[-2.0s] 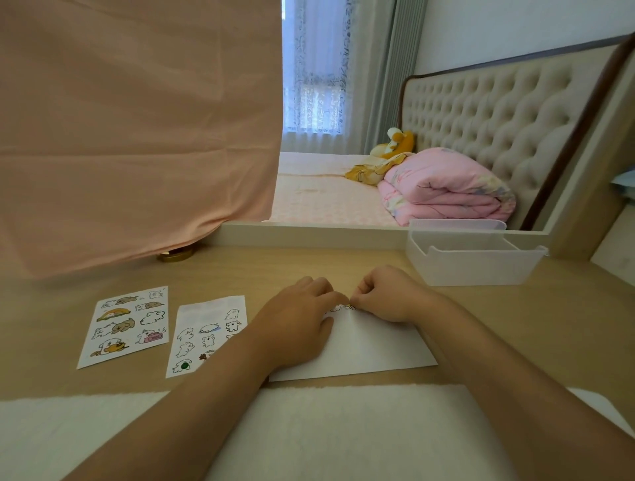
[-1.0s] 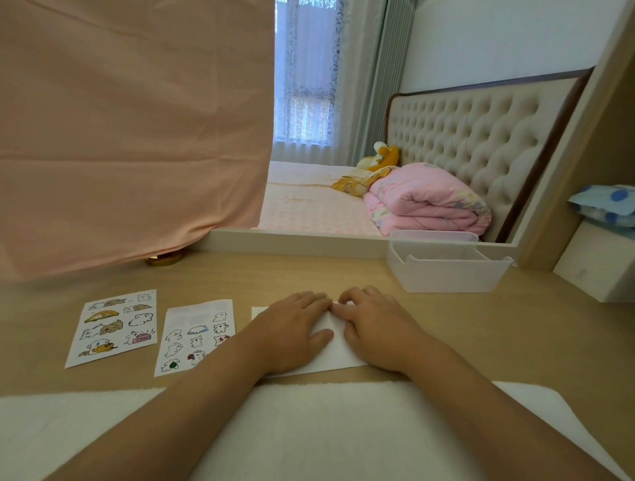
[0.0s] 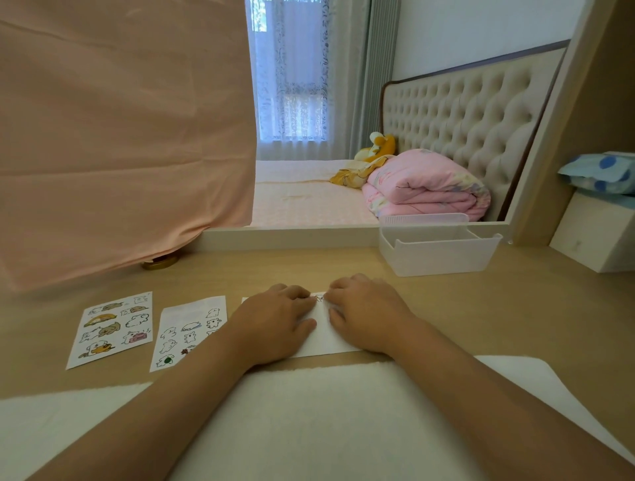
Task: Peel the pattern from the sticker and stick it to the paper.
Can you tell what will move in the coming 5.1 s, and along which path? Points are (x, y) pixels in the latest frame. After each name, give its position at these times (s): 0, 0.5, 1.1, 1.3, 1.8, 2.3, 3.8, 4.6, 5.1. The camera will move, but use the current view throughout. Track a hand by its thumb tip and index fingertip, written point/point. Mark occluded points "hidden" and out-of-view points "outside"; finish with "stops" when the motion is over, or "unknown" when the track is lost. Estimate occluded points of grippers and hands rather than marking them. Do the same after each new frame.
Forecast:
sticker sheet with white cartoon animals: (189, 330) (189, 330) (189, 330) (182, 333) (164, 311) (168, 315) (169, 304) (163, 306) (172, 298)
left hand: (317, 316)/(320, 298) (315, 319)/(313, 303) (202, 317)/(210, 286) (210, 332)/(199, 286) (199, 307)/(192, 285) (163, 281)/(167, 236) (183, 283)/(182, 277) (171, 275)/(172, 269) (173, 277)/(176, 272)
right hand: (330, 305)/(327, 300) (327, 299)/(324, 301) (221, 312)/(223, 294) (206, 320)/(216, 287) (204, 296)/(196, 267) (209, 278)/(187, 270) (188, 272)/(184, 267) (187, 268)/(182, 272) (193, 265)/(183, 278)

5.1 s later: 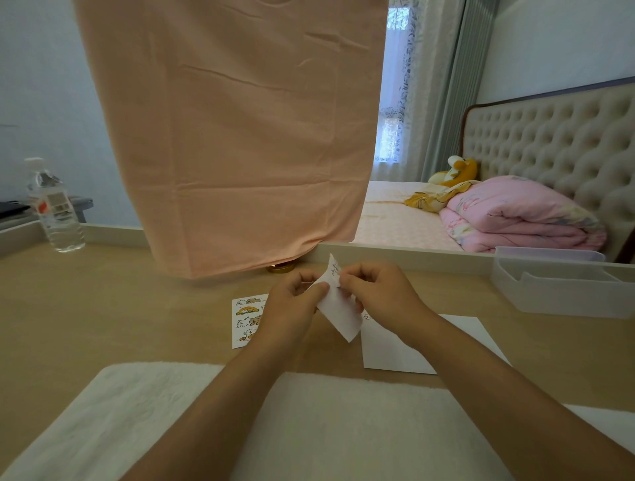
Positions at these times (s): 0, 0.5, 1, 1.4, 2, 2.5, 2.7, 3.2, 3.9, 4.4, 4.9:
sticker sheet with white cartoon animals: (338, 301) (338, 286) (333, 267) (334, 274) (341, 326) stops
small white animal sticker: hidden hidden hidden (341, 283) (346, 284) (345, 296) (343, 295) (339, 294) (341, 295) (398, 279) (450, 314)
left hand: (325, 283)/(330, 279) (337, 283)/(334, 280) (327, 278)/(331, 271) (320, 280)/(324, 275) (314, 297)/(304, 277) (337, 296)/(339, 292) (335, 290)/(337, 291) (331, 287)/(340, 294) (320, 289)/(339, 295) (366, 285)/(373, 285) (440, 322)/(435, 311)
right hand: (342, 275)/(336, 285) (340, 271)/(335, 275) (339, 270)/(337, 280) (344, 277)/(338, 283) (351, 282)/(344, 288) (347, 298)/(330, 296) (346, 286)/(339, 289) (345, 284)/(344, 288) (347, 291)/(347, 293) (400, 276)/(406, 284) (450, 313)/(468, 317)

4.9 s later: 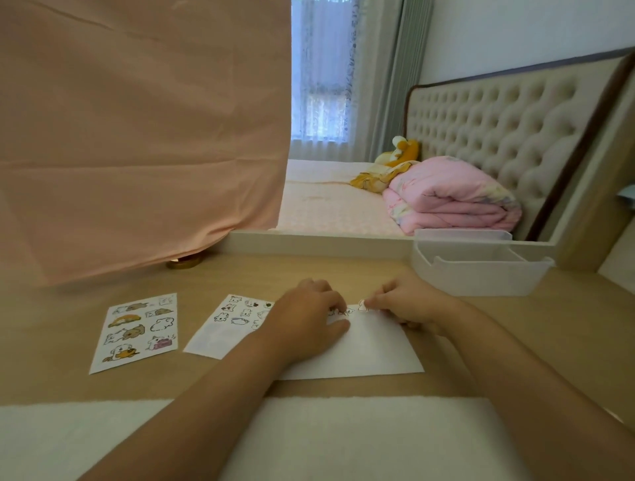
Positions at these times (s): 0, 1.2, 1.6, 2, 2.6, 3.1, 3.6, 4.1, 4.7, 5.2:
sticker sheet with white cartoon animals: (228, 326) (228, 326) (228, 326) (228, 326) (228, 326) (228, 326) (228, 326) (228, 326) (234, 334) (224, 310)
left hand: (350, 316)/(347, 304) (348, 315)/(366, 302) (354, 312)/(370, 306) (353, 312)/(361, 312) (350, 315)/(356, 313) (341, 329)/(327, 290) (344, 325)/(330, 287) (347, 304)/(334, 280) (240, 355)/(235, 304) (226, 314)/(221, 279)
right hand: (362, 304)/(378, 309) (361, 304)/(373, 291) (369, 308)/(353, 298) (370, 312)/(357, 309) (361, 320)/(363, 292) (352, 331)/(354, 294) (351, 322)/(343, 293) (351, 312)/(345, 286) (252, 346)/(239, 303) (257, 304)/(252, 302)

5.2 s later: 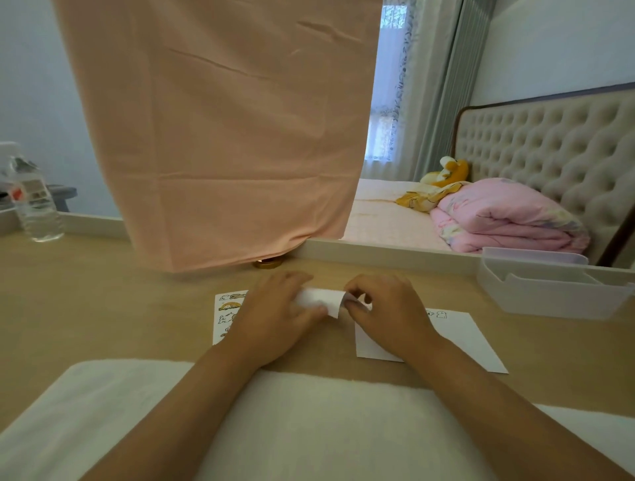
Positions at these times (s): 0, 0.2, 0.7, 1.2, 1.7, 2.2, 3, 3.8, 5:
sticker sheet with white cartoon animals: (323, 301) (363, 296) (335, 297) (329, 282) (324, 284) (325, 298) (324, 289) (328, 298) (320, 279)
left hand: (325, 305)/(314, 276) (311, 281)/(298, 287) (320, 288)/(329, 294) (314, 282)/(320, 289) (326, 291)/(329, 287) (322, 287)/(332, 291) (320, 282)/(330, 286) (316, 282)/(322, 290) (318, 285)/(325, 286)
right hand: (346, 300)/(342, 298) (358, 289)/(350, 284) (346, 289)/(338, 289) (333, 303)/(328, 282) (332, 294)/(327, 283) (329, 291)/(323, 287) (329, 286)/(325, 280) (328, 286)/(321, 284) (329, 282)/(325, 286)

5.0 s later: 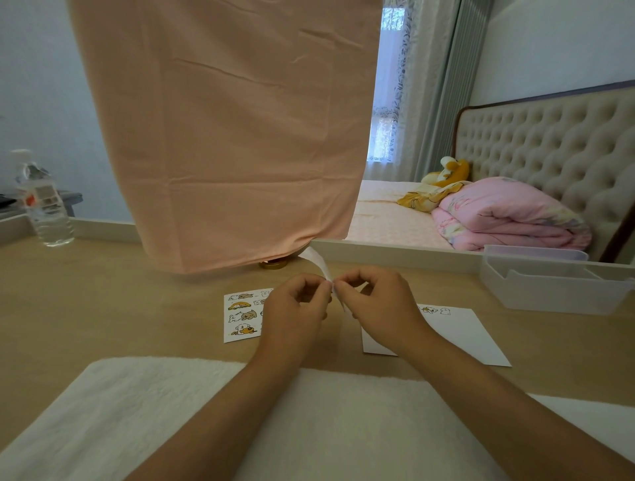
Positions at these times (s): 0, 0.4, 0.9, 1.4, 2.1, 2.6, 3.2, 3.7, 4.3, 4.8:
sticker sheet with white cartoon animals: (327, 277) (330, 282) (336, 296) (331, 306) (338, 319) stops
small white animal sticker: hidden hidden (343, 295) (344, 278) (330, 293) (338, 303) (444, 292) (460, 310) (452, 311) (459, 312)
left hand: (326, 283)/(333, 283) (323, 284)/(328, 294) (317, 282)/(322, 288) (309, 286)/(315, 292) (326, 290)/(336, 303) (326, 290)/(338, 315) (414, 301)/(416, 295) (462, 325)/(453, 308) (460, 326)/(456, 305) (458, 325)/(459, 306)
right hand: (337, 279)/(332, 284) (334, 283)/(330, 282) (343, 281)/(340, 291) (352, 280)/(348, 287) (331, 302)/(334, 290) (342, 301)/(340, 301) (449, 288)/(452, 295) (461, 305)/(473, 311) (458, 308)/(464, 316) (463, 300)/(466, 283)

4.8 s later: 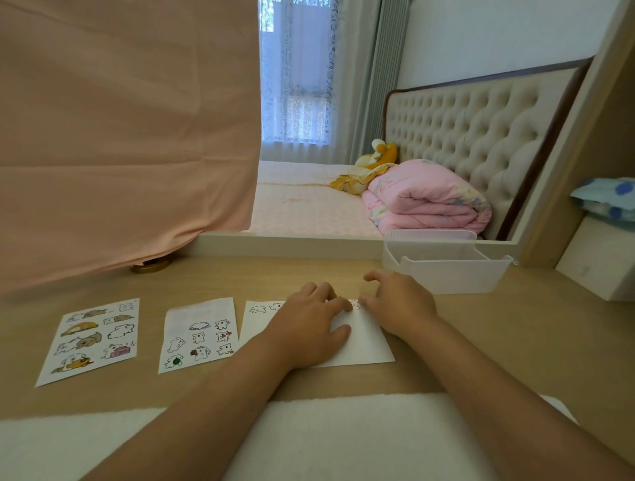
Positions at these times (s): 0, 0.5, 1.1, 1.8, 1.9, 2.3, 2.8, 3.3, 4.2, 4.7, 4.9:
sticker sheet with white cartoon animals: (198, 334) (198, 334) (198, 334) (198, 334) (198, 334) (198, 334) (198, 334) (191, 336) (177, 303) (181, 329) (184, 329)
left hand: (349, 321)/(353, 299) (350, 321)/(350, 304) (352, 323)/(351, 299) (353, 323)/(347, 306) (354, 325)/(345, 306) (342, 304)/(338, 289) (216, 339)/(219, 299) (195, 345)/(196, 313) (169, 296)/(179, 309) (177, 306)/(189, 303) (180, 307)/(189, 303)
right hand: (358, 291)/(363, 272) (359, 316)/(349, 294) (370, 311)/(367, 305) (357, 317)/(354, 310) (363, 313)/(362, 314) (347, 309)/(341, 296) (237, 328)/(234, 300) (196, 350)/(197, 310) (183, 304)/(177, 285) (181, 299)/(177, 289) (188, 296)/(180, 292)

